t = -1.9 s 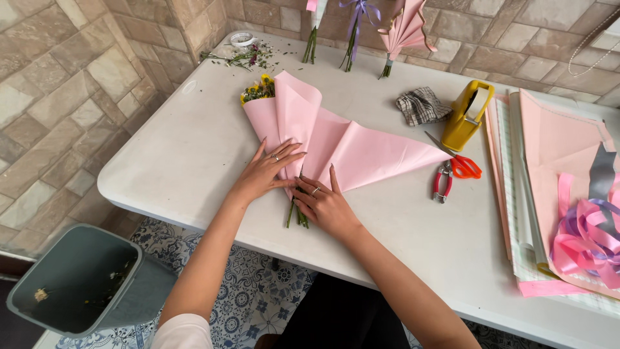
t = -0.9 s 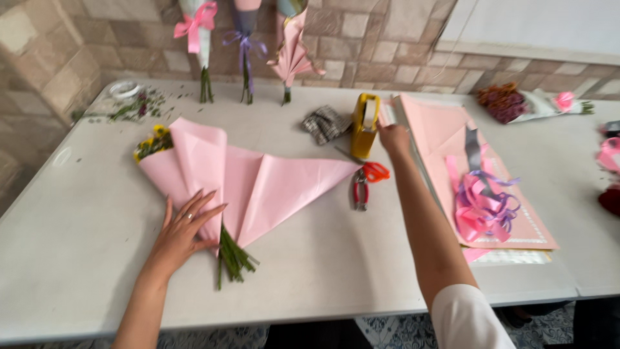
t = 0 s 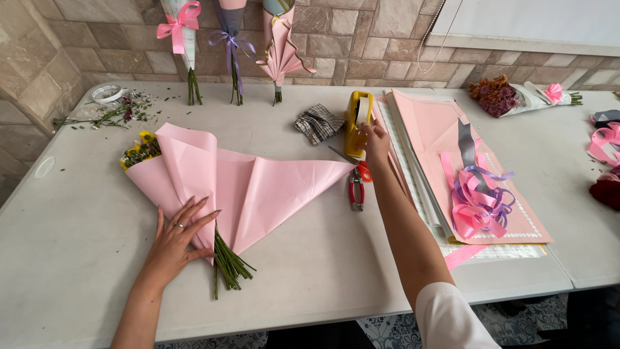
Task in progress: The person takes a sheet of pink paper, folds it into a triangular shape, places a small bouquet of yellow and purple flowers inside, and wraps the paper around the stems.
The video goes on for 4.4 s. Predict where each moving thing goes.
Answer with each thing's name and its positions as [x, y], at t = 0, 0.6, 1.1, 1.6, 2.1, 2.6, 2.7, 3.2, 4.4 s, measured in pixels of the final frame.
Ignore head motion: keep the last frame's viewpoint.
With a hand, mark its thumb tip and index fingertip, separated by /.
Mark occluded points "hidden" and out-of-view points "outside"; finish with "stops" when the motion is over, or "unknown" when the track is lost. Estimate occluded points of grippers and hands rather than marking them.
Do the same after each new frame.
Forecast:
pink wrapping paper: [221, 189] [216, 189] [201, 193] [200, 195] [203, 192] [206, 192] [206, 193] [208, 195] [208, 199]
yellow and purple flower bouquet: [225, 254] [224, 258] [221, 260] [222, 262] [224, 263] [224, 265] [224, 265] [225, 265] [213, 265]
piece of clear tape: [362, 114] [363, 146] [222, 204] [199, 229] [204, 230] hidden hidden hidden hidden
left hand: [217, 254]/[217, 215] [215, 249]/[212, 206] [215, 259]/[200, 212] [216, 267]/[200, 213] [217, 267]/[200, 214] [216, 267]/[200, 214] [216, 268]/[200, 214] [217, 267]/[204, 212] [218, 240]/[185, 213]
right hand: [363, 126]/[362, 130] [365, 145]/[365, 146] [229, 195]/[225, 190] [206, 244]/[194, 212] [209, 245]/[205, 219] [205, 248]/[215, 212] [205, 249]/[221, 213] [216, 247]/[223, 225] [214, 281]/[219, 246]

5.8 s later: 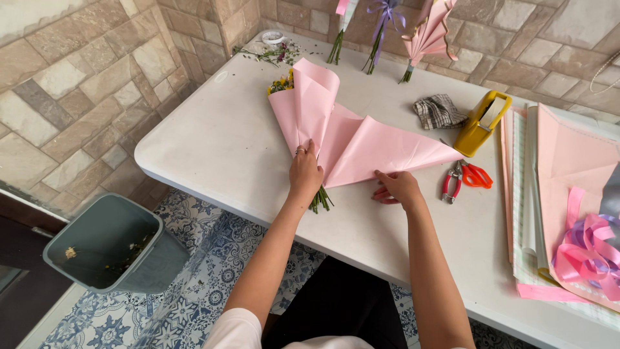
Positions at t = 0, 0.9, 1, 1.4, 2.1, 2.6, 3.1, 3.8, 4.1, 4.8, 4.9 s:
pink wrapping paper: [334, 131] [341, 123] [344, 118] [341, 112] [331, 115] [334, 113] [337, 119] [337, 123] [337, 119] [341, 124] [339, 127]
left hand: [318, 168]/[311, 142] [319, 167]/[314, 139] [319, 168]/[315, 136] [321, 165]/[321, 138] [322, 167]/[323, 134] [325, 164]/[328, 142] [340, 169]/[328, 140] [341, 168]/[325, 138] [339, 166]/[325, 137] [338, 163]/[326, 137] [334, 165]/[325, 138]
right hand: [376, 172]/[381, 182] [356, 140]/[379, 142] [345, 141]/[379, 136] [328, 153]/[374, 126] [330, 138]/[351, 124] [344, 141]/[352, 120] [371, 131]/[380, 119] [364, 137]/[394, 122] [361, 135]/[382, 114] [379, 100]/[407, 85] [376, 114]/[393, 93]

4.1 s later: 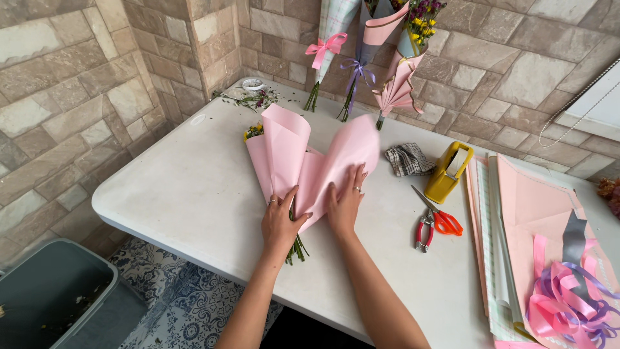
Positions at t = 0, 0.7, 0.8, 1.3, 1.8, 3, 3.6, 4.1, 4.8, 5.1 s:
left hand: [310, 216]/[296, 187] [309, 213]/[297, 187] [305, 215]/[297, 188] [302, 217]/[296, 189] [304, 217]/[298, 190] [317, 221]/[301, 212] [314, 219]/[300, 210] [311, 218]/[302, 197] [305, 220]/[303, 197] [303, 222]/[307, 211]
right hand: [332, 185]/[353, 166] [349, 153]/[374, 140] [346, 165]/[362, 146] [372, 232]/[351, 186] [345, 212]/[320, 176] [372, 159]/[369, 135] [325, 223]/[324, 194] [319, 221]/[320, 197] [325, 210]/[325, 192] [362, 185]/[364, 173]

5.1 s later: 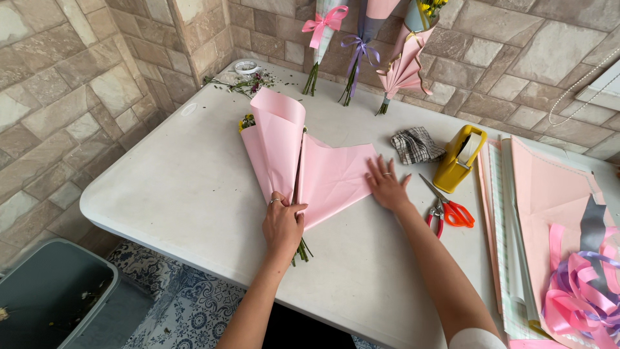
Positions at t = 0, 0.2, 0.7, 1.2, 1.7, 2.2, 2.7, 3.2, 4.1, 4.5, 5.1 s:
pink wrapping paper: [306, 167] [307, 167] [306, 167] [305, 168] [301, 167] [284, 151] [276, 145] [272, 145] [278, 149] [272, 147] [273, 148]
yellow and purple flower bouquet: [301, 248] [302, 249] [303, 248] [303, 250] [299, 247] [295, 242] [293, 237] stops
left hand: [301, 217]/[305, 206] [301, 218]/[304, 210] [305, 221]/[304, 208] [305, 221]/[297, 194] [300, 213]/[283, 179] [298, 211]/[287, 191] [294, 212]/[288, 187] [287, 213]/[278, 180] [282, 191]/[285, 183] [288, 210]/[283, 185] [289, 209]/[285, 186]
right hand: [363, 175]/[365, 161] [367, 172]/[374, 154] [347, 220]/[337, 203] [376, 200]/[390, 184] [321, 203]/[331, 208] [304, 201]/[312, 198] [294, 188]/[301, 183] [286, 192]/[287, 173] [293, 210]/[313, 194] [295, 206]/[300, 207] [283, 204]/[274, 192]

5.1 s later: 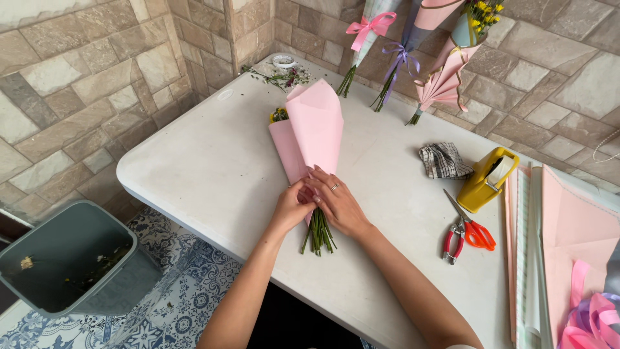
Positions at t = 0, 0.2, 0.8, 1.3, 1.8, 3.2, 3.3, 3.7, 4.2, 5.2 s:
piece of clear tape: hidden hidden hidden hidden hidden [502, 179] [503, 177] [489, 204] [392, 175] [315, 184]
left hand: [316, 203]/[315, 180] [316, 203]/[313, 178] [301, 193]/[294, 174] [318, 199]/[313, 182] [327, 208]/[320, 173] [305, 202]/[329, 190] [307, 203]/[330, 190] [305, 207]/[327, 193] [302, 208]/[318, 185] [297, 210]/[313, 179]
right hand: [315, 196]/[307, 183] [315, 196]/[302, 177] [316, 190]/[307, 161] [312, 189]/[299, 151] [321, 187]/[313, 131] [507, 184]/[505, 181] [503, 187]/[501, 187] [483, 206]/[481, 209] [396, 174]/[396, 171] [317, 197]/[321, 172]

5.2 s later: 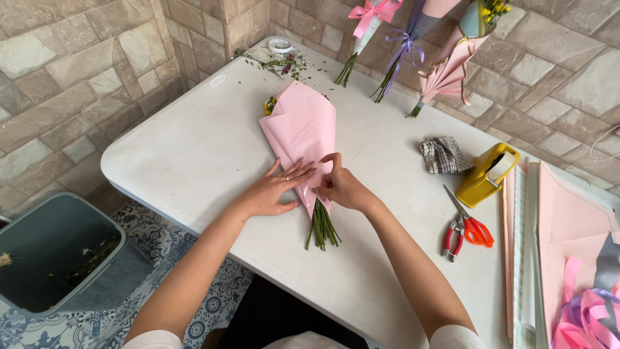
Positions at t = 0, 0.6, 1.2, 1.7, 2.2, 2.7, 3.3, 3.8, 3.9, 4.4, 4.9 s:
pink wrapping paper: [302, 136] [303, 136] [306, 136] [307, 135] [309, 132] [312, 140] [337, 160] [373, 110] [390, 87] [433, 54] [425, 57]
yellow and purple flower bouquet: [321, 221] [321, 221] [321, 220] [321, 219] [317, 215] [324, 222] [328, 250] [345, 240] [352, 223] [370, 173] [373, 181]
left hand: [297, 206]/[314, 174] [306, 186]/[317, 169] [299, 182]/[306, 155] [305, 182]/[295, 185] [302, 176]/[297, 183] [333, 194]/[305, 193] [349, 227]/[325, 199] [375, 216]/[332, 153] [390, 202]/[343, 130] [397, 107]/[393, 97] [409, 81]/[394, 83]
right hand: [318, 192]/[322, 167] [308, 194]/[327, 170] [337, 192]/[343, 177] [321, 187]/[325, 198] [318, 181]/[321, 190] [310, 228]/[314, 231] [317, 260]/[330, 255] [327, 244]/[331, 239] [332, 220]/[336, 216] [352, 169]/[354, 167] [354, 188]/[357, 182]

